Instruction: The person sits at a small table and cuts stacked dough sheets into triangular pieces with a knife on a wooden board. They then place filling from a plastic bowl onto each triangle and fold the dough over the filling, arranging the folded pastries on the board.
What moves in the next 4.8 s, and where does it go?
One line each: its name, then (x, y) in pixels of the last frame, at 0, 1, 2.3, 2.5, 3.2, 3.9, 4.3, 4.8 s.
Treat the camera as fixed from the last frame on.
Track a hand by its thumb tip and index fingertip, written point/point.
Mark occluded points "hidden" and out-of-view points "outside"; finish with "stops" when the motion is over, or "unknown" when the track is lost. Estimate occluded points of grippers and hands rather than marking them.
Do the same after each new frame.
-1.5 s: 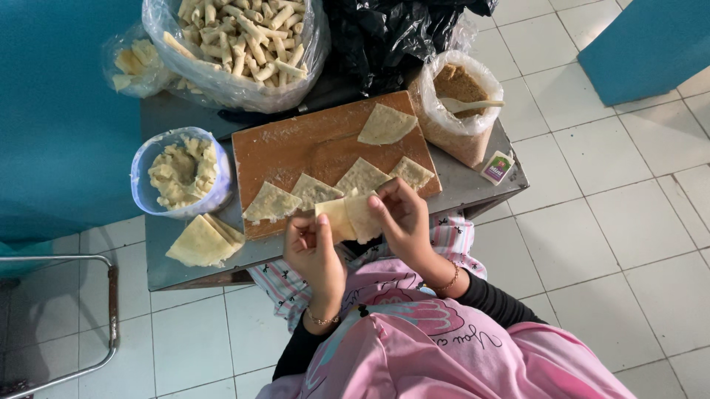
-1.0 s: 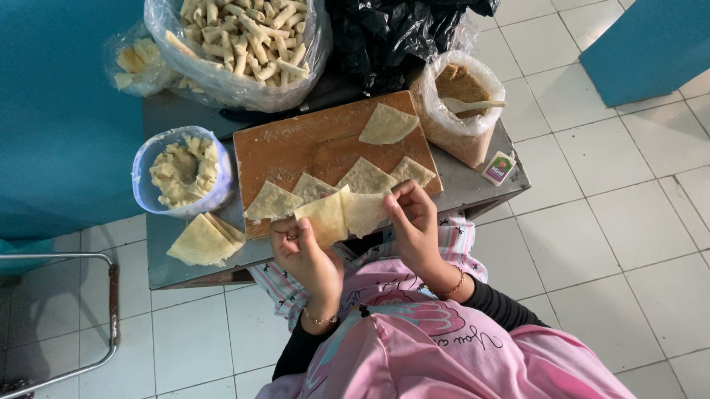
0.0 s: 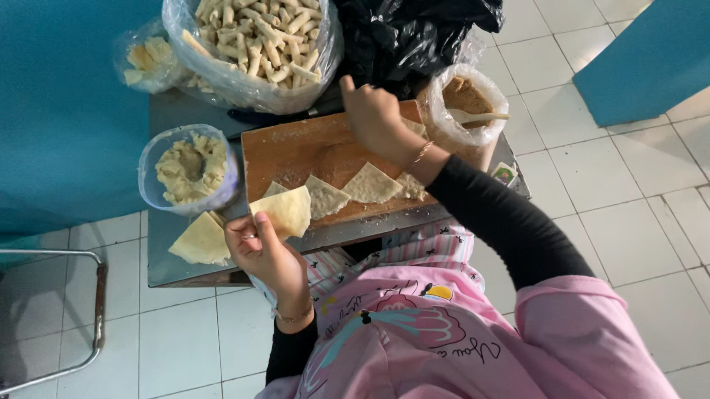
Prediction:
small stack of triangular dough sheets: (284, 212) (290, 210) (296, 203) (311, 201) (324, 195) (331, 202) (305, 203) (252, 201)
triangular dough sheet: (373, 181) (333, 150) (330, 151) (350, 140) stops
triangular dough sheet: hidden hidden hidden hidden (328, 193) (347, 191) (358, 164) (298, 144)
left hand: (257, 214)/(256, 221) (264, 213)/(261, 220) (278, 207)/(275, 204) (295, 203)/(295, 191) (342, 219)/(307, 190) (323, 217)/(308, 195) (285, 216)/(269, 197) (246, 211)/(223, 198)
right hand: (362, 116)/(350, 72) (331, 150)/(326, 144) (323, 154)/(315, 141) (334, 223)/(325, 193) (349, 207)/(341, 204) (362, 168)/(360, 170) (381, 141)/(369, 142) (302, 164)/(304, 159)

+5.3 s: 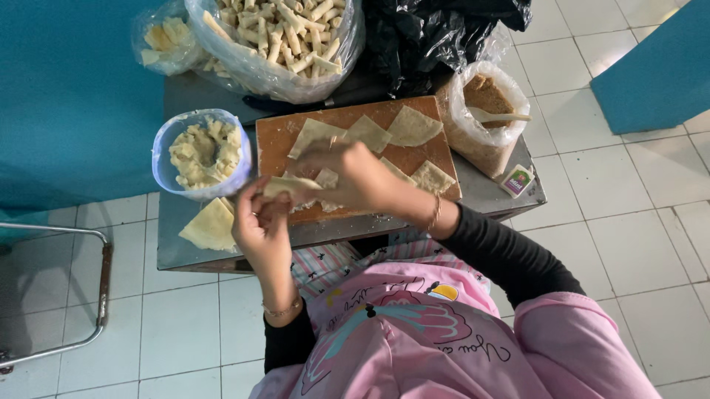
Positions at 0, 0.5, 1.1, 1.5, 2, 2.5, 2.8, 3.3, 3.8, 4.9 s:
small stack of triangular dough sheets: (288, 188) (299, 187) (302, 187) (286, 195) (234, 219) (234, 220) (234, 221) (229, 215) (229, 225) (229, 225)
triangular dough sheet: hidden (311, 193) (319, 189) (356, 147) (264, 117) (271, 149) (283, 154) stops
left hand: (285, 196)/(267, 179) (296, 199)/(275, 179) (300, 194)/(277, 181) (268, 197)/(250, 190) (228, 222)/(227, 218) (227, 229)/(222, 223) (226, 225)/(218, 219) (253, 204)/(251, 200) (150, 180)/(136, 170) (298, 199)/(297, 178)
right hand: (306, 194)/(300, 172) (319, 185)/(312, 183) (326, 172)/(320, 173) (370, 131)/(361, 134) (275, 138)/(279, 137) (286, 166)/(288, 167) (283, 135)/(293, 140) (340, 131)/(344, 130) (308, 121)/(301, 96) (294, 132)/(279, 120)

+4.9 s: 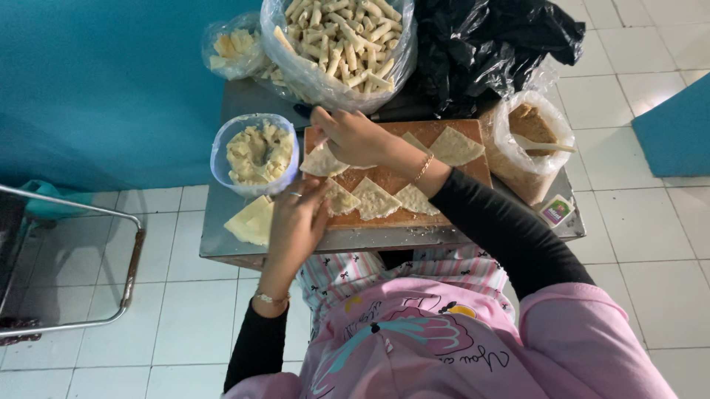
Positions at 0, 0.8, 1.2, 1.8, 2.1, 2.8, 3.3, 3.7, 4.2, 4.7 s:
left hand: (327, 203)/(329, 184) (328, 184)/(329, 164) (330, 185)/(329, 165) (362, 174)/(361, 158) (360, 176)/(360, 160) (360, 179)/(363, 159) (383, 174)/(385, 150) (389, 177)/(393, 155) stops
right hand: (330, 140)/(317, 128) (343, 154)/(330, 138) (342, 172)/(321, 147) (378, 140)/(371, 128) (384, 151)/(368, 129) (380, 152)/(359, 129) (416, 132)/(421, 125) (410, 159)/(407, 129) (409, 163)/(403, 136) (418, 157)/(415, 132)

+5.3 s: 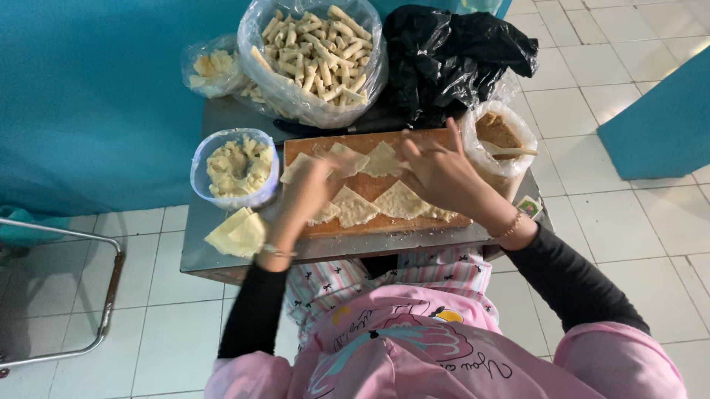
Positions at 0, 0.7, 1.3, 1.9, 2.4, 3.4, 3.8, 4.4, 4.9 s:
left hand: (338, 172)/(355, 163) (193, 183)/(197, 174) (223, 199)/(206, 176) (226, 197)/(207, 174) (224, 195)/(207, 174) (216, 155)/(207, 144) (399, 189)/(407, 171) stops
right hand: (402, 173)/(406, 153) (341, 183)/(321, 162) (276, 182)/(256, 158) (272, 187)/(256, 167) (280, 189)/(263, 169) (453, 154)/(436, 140) (437, 159)/(432, 141) (426, 173)/(416, 145) (413, 176)/(418, 148)

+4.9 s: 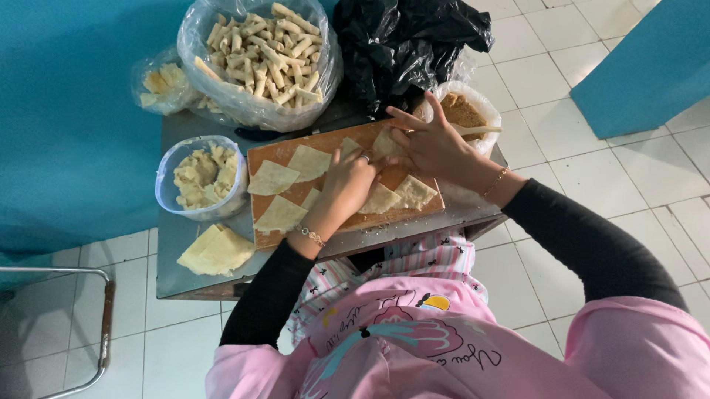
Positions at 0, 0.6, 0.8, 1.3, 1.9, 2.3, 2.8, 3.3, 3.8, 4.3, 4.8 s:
left hand: (377, 174)/(388, 160) (406, 222)/(405, 198) (413, 222)/(409, 197) (414, 224)/(417, 200) (409, 228)/(414, 202) (408, 232)/(408, 203) (390, 225)/(380, 197) (384, 224)/(376, 197) (384, 230)/(383, 201) (346, 225)/(350, 204) (166, 187)/(170, 178)
right hand: (391, 163)/(393, 133) (434, 182)/(432, 165) (415, 216)/(410, 182) (419, 216)/(410, 182) (410, 221)/(419, 186) (408, 228)/(408, 198) (387, 191)/(384, 182) (375, 218)/(379, 184) (383, 213)/(378, 190) (394, 212)/(394, 187) (362, 207)/(366, 188)

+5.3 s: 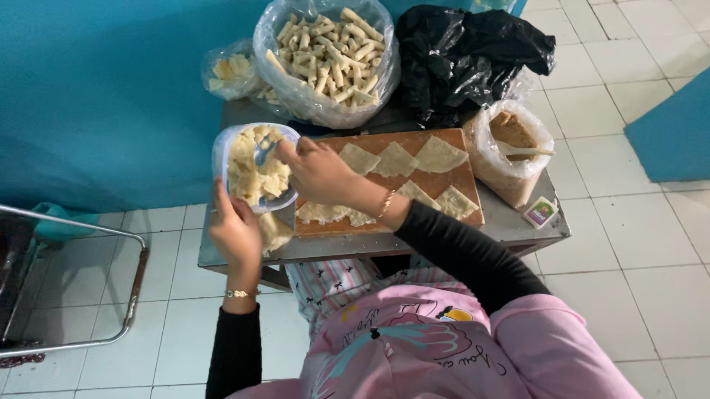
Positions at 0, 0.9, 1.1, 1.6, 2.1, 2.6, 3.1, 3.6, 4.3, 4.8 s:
left hand: (233, 198)/(218, 177) (251, 204)/(234, 180) (253, 205)/(234, 180) (233, 189)/(226, 165) (223, 171)/(209, 166) (402, 236)/(406, 218) (416, 239)/(422, 214) (416, 237)/(421, 215) (415, 240)/(419, 214) (381, 238)/(374, 212)
right hand: (296, 175)/(281, 151) (290, 175)/(281, 154) (286, 173)/(279, 151) (355, 134)/(355, 133) (436, 172)/(439, 161) (451, 205)/(431, 181) (441, 211)/(436, 186) (424, 226)/(424, 202) (426, 212)/(429, 184) (380, 217)/(368, 188)

